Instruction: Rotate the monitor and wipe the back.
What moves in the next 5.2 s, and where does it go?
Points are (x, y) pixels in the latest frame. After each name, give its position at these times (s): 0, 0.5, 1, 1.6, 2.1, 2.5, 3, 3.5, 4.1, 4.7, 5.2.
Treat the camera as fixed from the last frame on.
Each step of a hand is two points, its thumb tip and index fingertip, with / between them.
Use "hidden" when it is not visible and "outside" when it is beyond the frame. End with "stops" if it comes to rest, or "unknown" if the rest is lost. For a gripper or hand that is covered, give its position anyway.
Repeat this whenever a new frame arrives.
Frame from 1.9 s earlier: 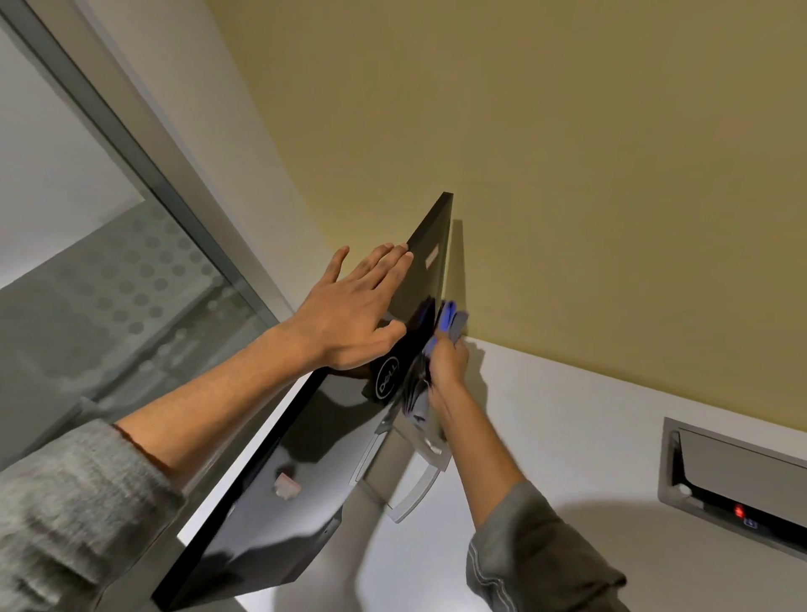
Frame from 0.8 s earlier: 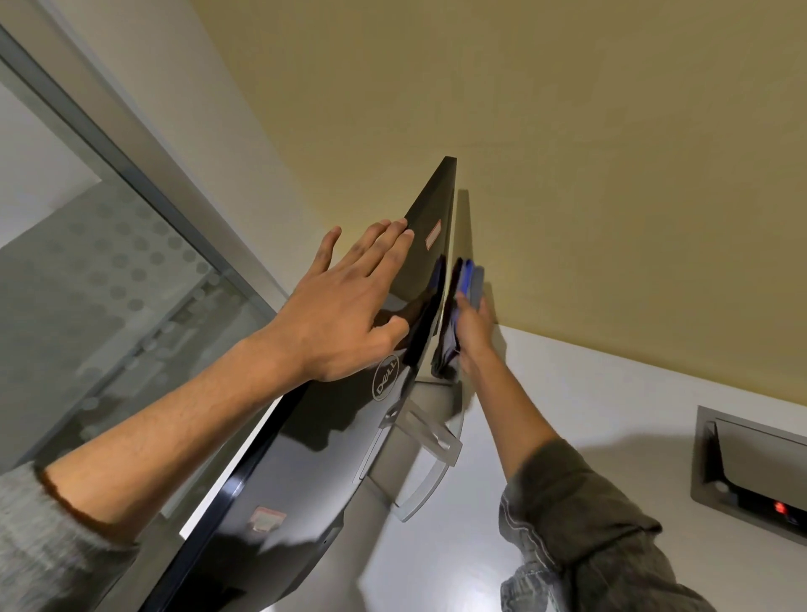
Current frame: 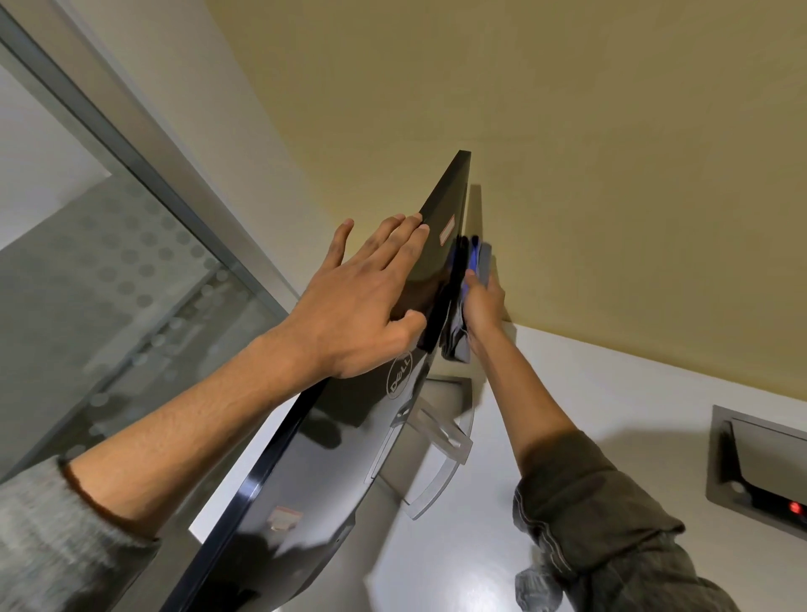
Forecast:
black Dell monitor: (375, 389) (361, 424) (334, 471) (257, 551) (286, 571) (316, 518) (320, 503) (339, 476) (346, 457) (352, 437) (352, 431)
gray and blue cleaning cloth: (470, 288) (449, 242) (371, 353) (243, 578) outside (299, 563) (332, 595) (302, 599) (362, 582) (375, 480) (371, 496)
left hand: (420, 303)/(425, 215) (372, 361)/(388, 267) (268, 497)/(319, 384) (99, 607)/(183, 492) outside/(295, 489) outside/(318, 504) (277, 611)/(314, 487) (305, 564)/(340, 473) (322, 530)/(356, 449) (346, 481)/(378, 410) (349, 481)/(378, 408)
right hand: (471, 273)/(471, 267) (449, 231)/(449, 213) (371, 369)/(367, 311) outside/(207, 567) outside/(249, 563) (351, 527)/(347, 511) (356, 555)/(370, 533) (330, 579)/(356, 523) (365, 557)/(361, 510) (390, 447)/(386, 437) (380, 444)/(381, 427)

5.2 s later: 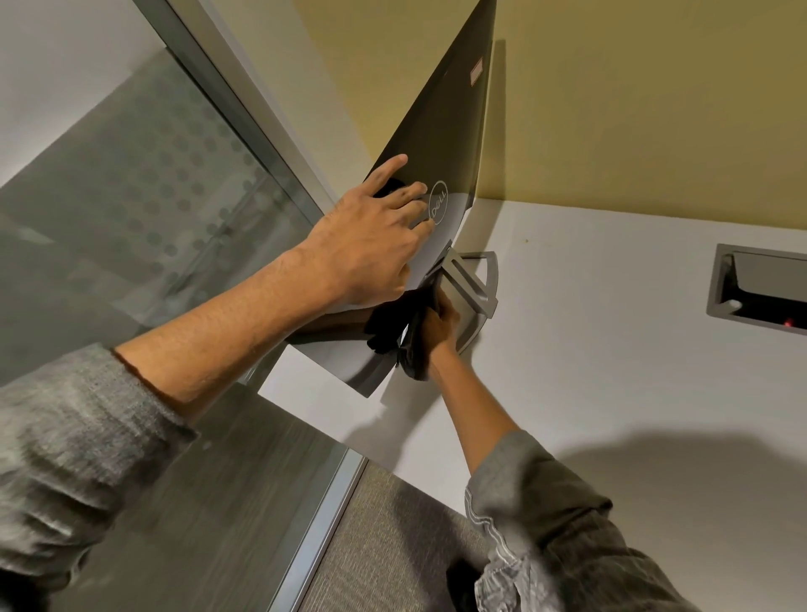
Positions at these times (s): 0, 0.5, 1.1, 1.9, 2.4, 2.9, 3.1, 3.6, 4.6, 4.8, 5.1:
gray and blue cleaning cloth: (416, 338) (420, 335) (486, 287) (494, 249) (498, 229) (477, 205) (495, 186) (493, 206) (485, 302) (524, 325) (480, 291)
left hand: (413, 264)/(431, 213) (413, 262)/(434, 212) (436, 216)/(454, 174) (421, 220)/(444, 177) (462, 166)/(465, 142) (455, 175)/(468, 144) (448, 180)/(467, 145) (459, 174)/(459, 136) (513, 430)/(476, 382) stops
right hand: (422, 293)/(420, 284) (427, 299)/(418, 292) (491, 266)/(494, 247) unknown

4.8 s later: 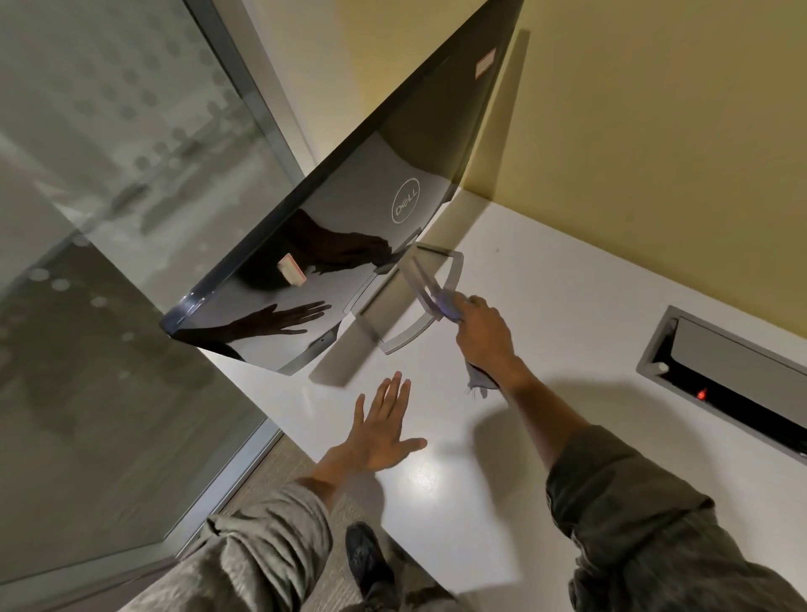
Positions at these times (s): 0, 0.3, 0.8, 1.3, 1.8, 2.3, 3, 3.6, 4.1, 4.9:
gray and blue cleaning cloth: (467, 338) (430, 296) (462, 348) (429, 359) (455, 353) (480, 342) (487, 301) (487, 273) (484, 273) (516, 336)
left hand: (427, 440)/(405, 380) (425, 441)/(406, 380) (426, 442)/(407, 380) (425, 441)/(404, 384) (425, 439)/(406, 378) (435, 426)/(408, 366) (447, 415)/(422, 353) stops
right hand: (468, 324)/(456, 290) (430, 293)/(421, 253) (458, 341)/(449, 307) (388, 368)/(371, 336) (438, 354)/(418, 320) (475, 339)/(460, 307) (476, 307)/(445, 278) (479, 275)/(452, 249) (469, 276)/(452, 248) (513, 316)/(525, 303)

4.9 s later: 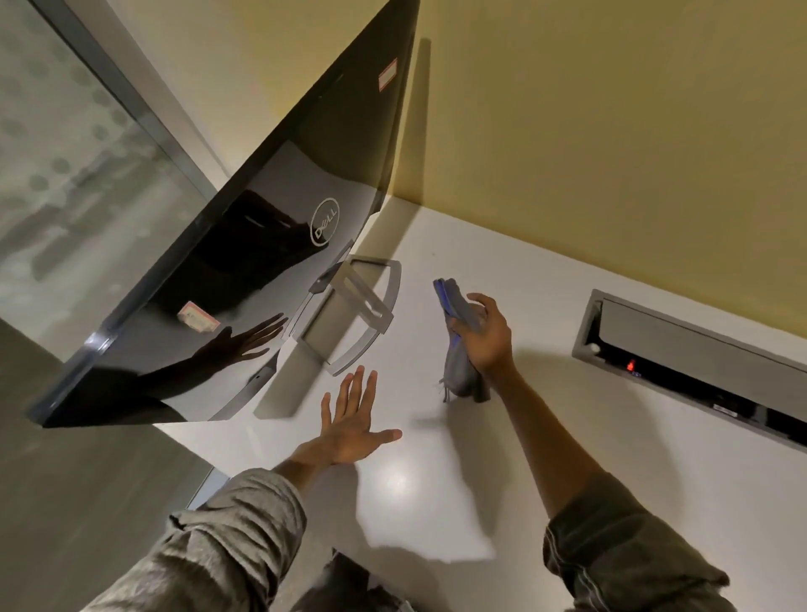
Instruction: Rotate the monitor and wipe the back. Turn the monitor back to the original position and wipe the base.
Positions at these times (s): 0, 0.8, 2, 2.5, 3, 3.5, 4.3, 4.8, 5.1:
black Dell monitor: (277, 246) (277, 246) (277, 246) (277, 246) (297, 236) (268, 261) (290, 269) (307, 270) (328, 272)
gray and blue cleaning cloth: (460, 338) (498, 412) (561, 466) (576, 487) stops
left hand: (400, 432)/(371, 371) (491, 431)/(513, 410) (432, 451)/(446, 400) (457, 401)/(468, 335) (167, 290)/(227, 205) (39, 308)/(142, 260) (127, 288)/(197, 239) (174, 289)/(231, 230) (213, 296)/(274, 228)
right hand: (454, 320)/(465, 306) (499, 396)/(506, 384) (531, 443)/(586, 418) (489, 377)/(551, 323) (226, 425)/(265, 325) outside outside/(53, 420) (46, 422)/(111, 429) (106, 436)/(188, 440)

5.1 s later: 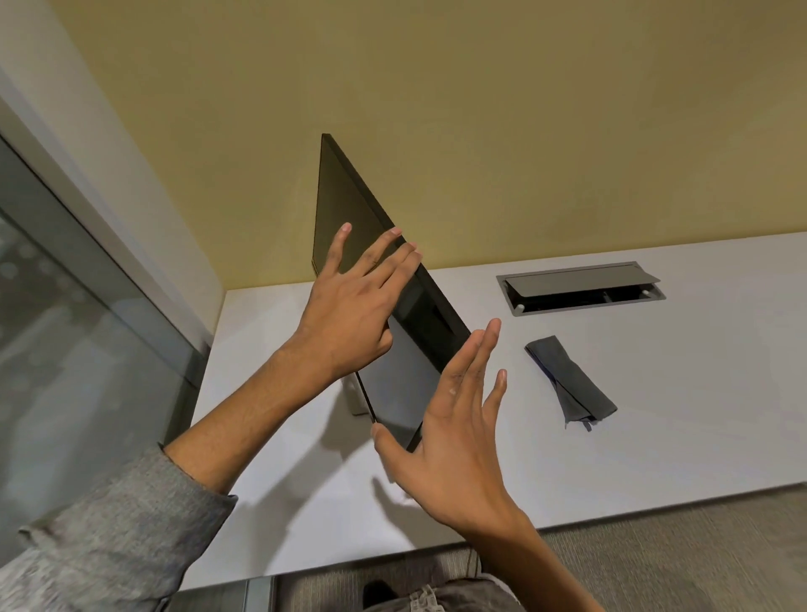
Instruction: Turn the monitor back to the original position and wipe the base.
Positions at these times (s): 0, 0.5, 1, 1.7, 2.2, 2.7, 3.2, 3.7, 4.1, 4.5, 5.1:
black Dell monitor: (385, 303) (418, 287) (429, 265) (420, 262) (416, 256) (416, 256) (415, 255) (411, 248) (407, 240) (406, 232) (411, 232)
left hand: (375, 312)/(412, 245) (439, 285)/(470, 216) (473, 245)/(494, 180) (485, 225)/(500, 166) (436, 274)/(436, 220) (380, 401)/(370, 368) (395, 387)/(380, 359) (402, 379)/(385, 354) (407, 371)/(387, 345) (412, 363)/(389, 342) (457, 379)/(433, 377)
right hand: (372, 423)/(477, 328) (481, 362)/(565, 264) (541, 287)/(593, 196) (555, 241)/(583, 169) (509, 309)/(527, 264) (416, 398)/(436, 363) (403, 394)/(431, 369) (412, 385)/(434, 360) (418, 371)/(435, 346) (422, 361)/(434, 341) (550, 369)/(560, 348)

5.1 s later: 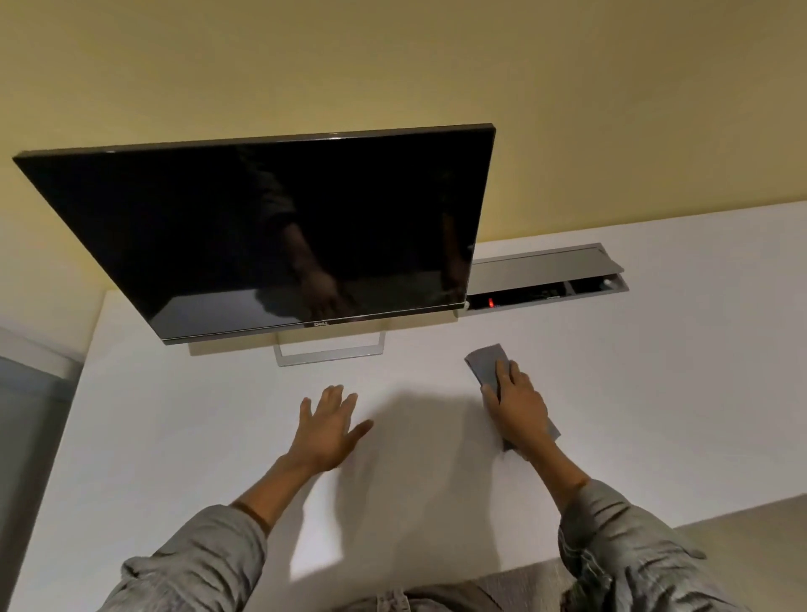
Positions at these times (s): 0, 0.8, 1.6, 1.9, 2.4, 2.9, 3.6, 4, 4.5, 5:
gray and blue cleaning cloth: (507, 394) (457, 376) (381, 342) (328, 352) (228, 370) (216, 363) (336, 356) (359, 344) (418, 336) (480, 338)
left hand: (370, 416)/(354, 399) (459, 376)/(441, 340) (199, 368)/(151, 343) (194, 369)/(157, 335) (181, 378)/(158, 335) (177, 377)/(157, 340) (213, 370)/(161, 335) (311, 389)/(283, 354) (335, 382)/(314, 354) (327, 387)/(311, 357)
right hand: (488, 388)/(502, 360) (459, 347)/(438, 348) (362, 340)/(389, 309) (313, 347)/(339, 315) (209, 374)/(207, 326) (190, 373)/(169, 325) (319, 360)/(302, 323) (350, 354)/(326, 326) (404, 355)/(389, 327) (460, 354)/(451, 304)

